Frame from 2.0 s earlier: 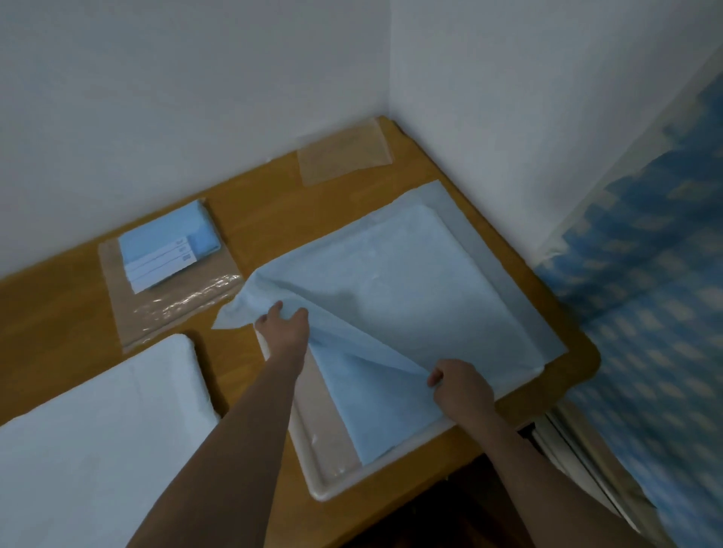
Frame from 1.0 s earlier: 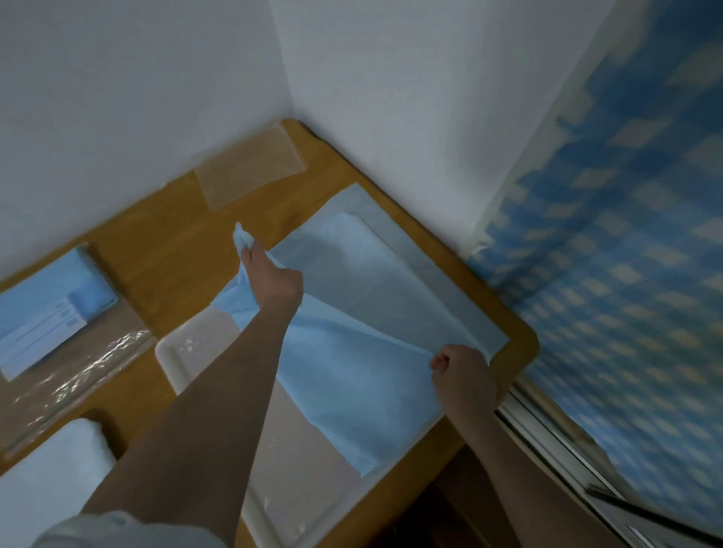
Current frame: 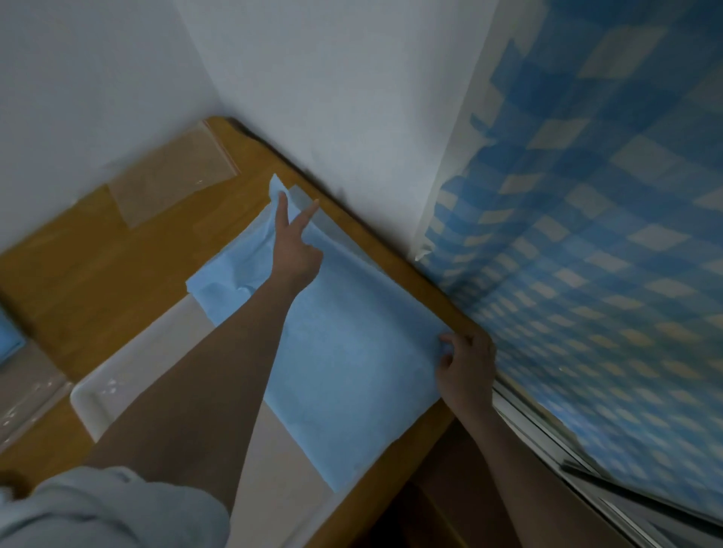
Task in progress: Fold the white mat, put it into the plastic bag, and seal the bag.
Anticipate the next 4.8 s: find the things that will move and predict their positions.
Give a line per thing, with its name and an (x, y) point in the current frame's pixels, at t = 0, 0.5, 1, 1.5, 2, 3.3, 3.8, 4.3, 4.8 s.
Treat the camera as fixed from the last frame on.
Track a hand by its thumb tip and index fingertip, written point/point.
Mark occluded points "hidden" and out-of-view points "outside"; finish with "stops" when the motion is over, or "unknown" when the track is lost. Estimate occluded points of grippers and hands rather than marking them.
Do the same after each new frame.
light blue and white mat: (339, 339) (332, 329) (302, 356) (258, 407) (246, 431) (240, 401) (234, 397) (242, 395) (237, 392)
left hand: (307, 250)/(317, 202) (268, 364)/(238, 378) (220, 382)/(219, 391) (190, 455)/(178, 457) (169, 465)/(160, 480) (123, 324)/(112, 316) (121, 300)/(114, 294) (115, 319)/(118, 320) (97, 317)/(104, 318)
right hand: (449, 356)/(442, 336) (395, 379)/(378, 375) (382, 386)/(374, 365) (349, 415)/(335, 400) (307, 429)/(303, 420) (260, 259)/(257, 250) (262, 251)/(265, 261) (266, 245)/(263, 262) (264, 242)/(261, 258)

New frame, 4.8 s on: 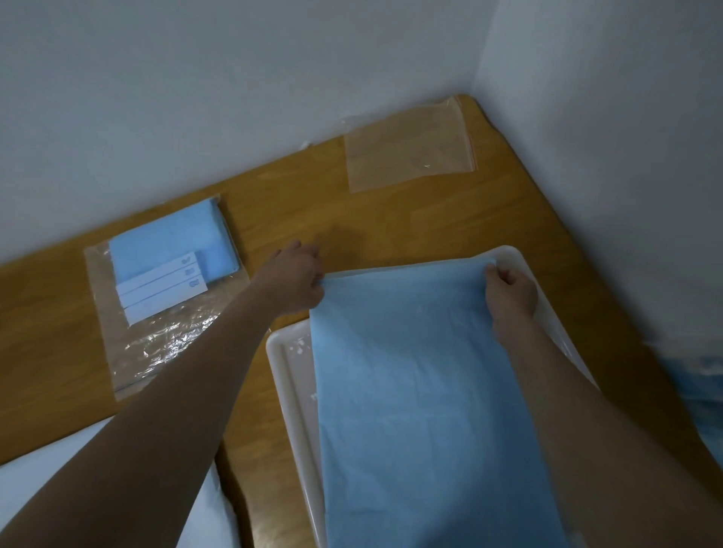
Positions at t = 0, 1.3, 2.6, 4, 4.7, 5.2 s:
light blue and white mat: (423, 416) (425, 416) (429, 461) outside (435, 545) (418, 430)
left hand: (316, 279)/(317, 281) (350, 411)/(354, 385) outside outside (306, 517)/(306, 526) (325, 402)/(309, 393)
right hand: (490, 262)/(482, 279) (479, 367)/(464, 351) outside outside (576, 531)/(569, 527) (490, 398)/(489, 360)

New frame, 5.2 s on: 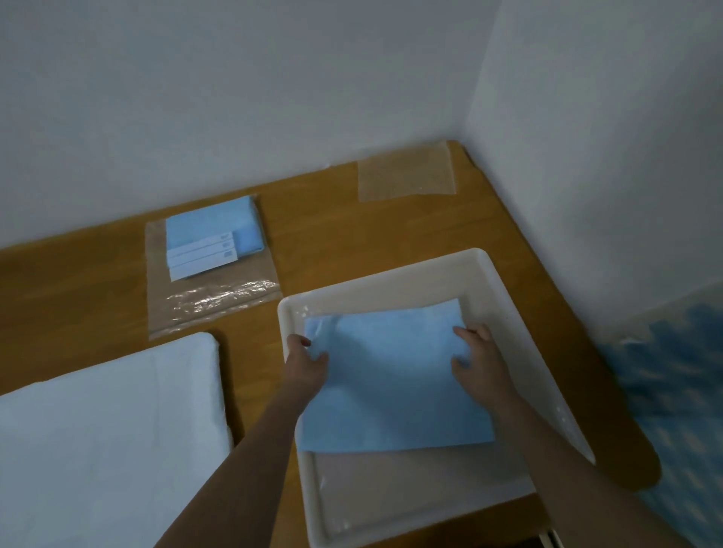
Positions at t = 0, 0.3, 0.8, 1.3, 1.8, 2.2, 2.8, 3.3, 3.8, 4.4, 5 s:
light blue and white mat: (393, 379) (390, 377) (392, 377) (413, 372) (413, 386) (413, 399) (411, 409) (426, 372) (434, 356) (420, 354) (397, 381)
left hand: (321, 349)/(309, 341) (317, 369)/(307, 339) (327, 352)/(314, 312) (337, 376)/(330, 373) (349, 407)/(345, 408) (339, 443)/(329, 437) (330, 456)/(339, 442) (365, 349)/(362, 354) (384, 345)/(380, 333) (365, 323)/(356, 317) (348, 359)/(347, 364)
right hand: (453, 358)/(455, 330) (446, 359)/(453, 325) (468, 394)/(497, 397) (503, 374)/(515, 355) (433, 453)/(440, 463) (471, 461)/(479, 458) (463, 475)/(460, 466) (486, 392)/(487, 398) (492, 354)/(489, 356) (478, 374)/(481, 397) (448, 384)/(452, 388)

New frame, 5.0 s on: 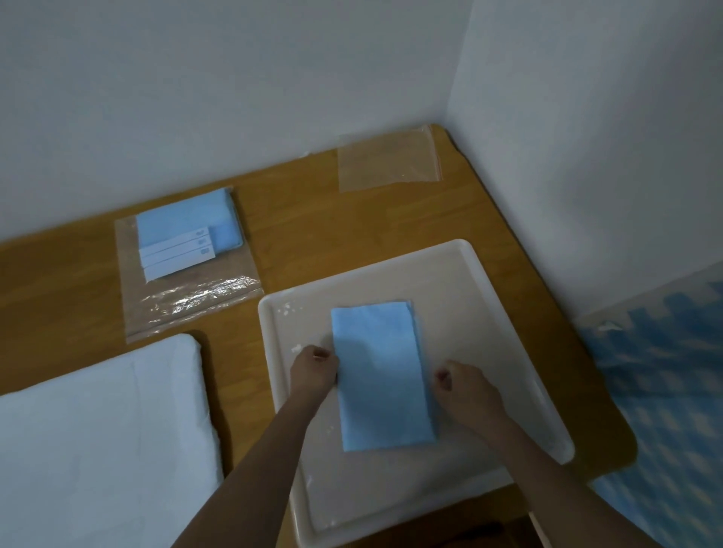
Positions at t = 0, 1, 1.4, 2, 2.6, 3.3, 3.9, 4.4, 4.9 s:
light blue and white mat: (382, 375) (380, 378) (378, 379) (373, 374) (372, 365) (370, 365) (370, 398) (386, 393) (383, 395)
left hand: (332, 355)/(331, 360) (339, 453)/(354, 423) (349, 425)/(346, 420) (333, 375)/(339, 391) (332, 357)/(328, 372) (332, 339)/(340, 331) (345, 361)/(349, 360) (356, 377)/(371, 360) (348, 421)/(371, 392)
right hand: (432, 377)/(437, 380) (426, 436)/(413, 407) (438, 464)/(410, 409) (422, 392)/(418, 390) (411, 349)/(414, 352) (392, 360)/(395, 320) (405, 374)/(410, 373) (414, 405)/(426, 412) (435, 435)/(405, 397)

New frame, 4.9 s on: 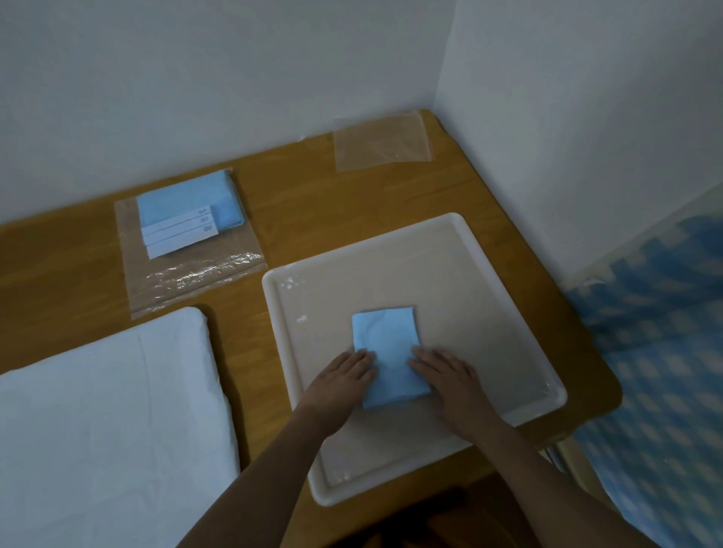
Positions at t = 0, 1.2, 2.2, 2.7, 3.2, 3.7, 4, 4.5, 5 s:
light blue and white mat: (389, 355) (383, 349) (379, 350) (379, 345) (404, 213) (410, 181) (412, 186) (408, 210) (417, 315)
small clear zip bag: (382, 141) (382, 141) (382, 141) (382, 141) (382, 141) (382, 141) (363, 158) (345, 210) (367, 311)
left hand: (355, 381)/(377, 353) (361, 336)/(349, 353) (373, 350)/(350, 322) (359, 342)/(350, 332) (362, 209)/(356, 206) (355, 184)/(357, 151) (337, 186)/(349, 181) (330, 228)/(330, 228) (340, 317)/(339, 318)
right hand: (439, 389)/(409, 356) (403, 336)/(415, 341) (388, 352)/(389, 328) (386, 349)/(388, 339) (408, 210)/(407, 212) (410, 179)/(413, 180) (413, 184)/(417, 186) (409, 208)/(410, 208) (420, 316)/(420, 314)

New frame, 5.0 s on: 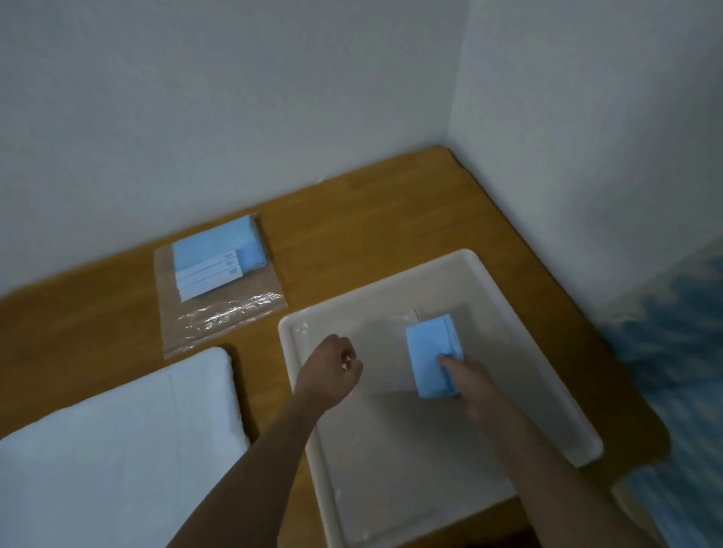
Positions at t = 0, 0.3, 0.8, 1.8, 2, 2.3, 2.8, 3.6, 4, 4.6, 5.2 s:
light blue and white mat: (434, 356) (431, 418) (438, 463) (461, 454) (468, 446) (447, 444) (453, 428) (438, 472) (398, 488) (426, 495) (418, 436)
small clear zip bag: (382, 353) (354, 419) (354, 493) (379, 461) (384, 461) (380, 479) (387, 440) (393, 438) (413, 452) (428, 452) (412, 398)
left hand: (354, 360)/(353, 361) (380, 426)/(395, 422) (398, 477)/(395, 479) (417, 479)/(420, 474) (403, 467)/(399, 467) (418, 465)/(399, 459) (380, 421)/(376, 414) (422, 430)/(425, 427) (414, 440)/(413, 425) (373, 432)/(384, 450) (406, 459)/(400, 416)
right hand: (437, 358)/(437, 355) (429, 422)/(426, 413) (439, 471)/(433, 455) (457, 463)/(459, 446) (463, 454)/(464, 439) (444, 455)/(440, 437) (453, 437)/(450, 408) (445, 454)/(434, 440) (471, 437)/(452, 400) (491, 417)/(481, 438) (473, 448)/(465, 429)

